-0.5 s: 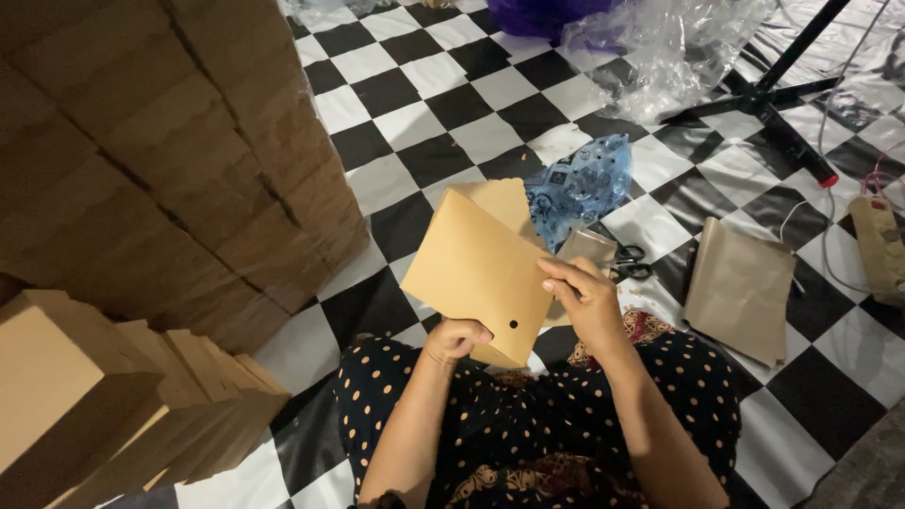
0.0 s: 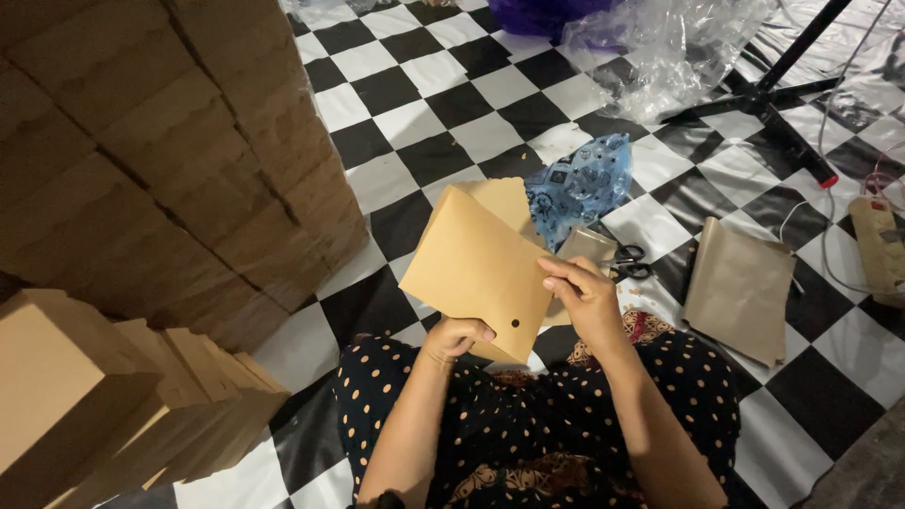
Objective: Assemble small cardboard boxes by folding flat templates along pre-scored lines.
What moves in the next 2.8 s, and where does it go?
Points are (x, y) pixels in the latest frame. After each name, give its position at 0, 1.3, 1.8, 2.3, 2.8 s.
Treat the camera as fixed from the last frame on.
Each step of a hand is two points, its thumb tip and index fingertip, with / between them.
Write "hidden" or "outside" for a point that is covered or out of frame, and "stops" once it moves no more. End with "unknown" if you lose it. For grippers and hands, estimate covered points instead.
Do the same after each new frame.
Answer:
folded tan cardboard box: (478, 274) (450, 270) (476, 272) (481, 274) (504, 279)
small flat cardboard insert: (587, 253) (587, 253) (587, 253) (585, 250) (606, 241)
left hand: (489, 334)/(500, 287) (496, 289)/(477, 299) (516, 303)/(508, 298) (514, 297)/(494, 278) (468, 290)/(469, 298)
right hand: (546, 279)/(541, 258) (623, 285)/(636, 295) (562, 282)/(567, 268) (590, 267)/(586, 264) (637, 260)/(644, 244)

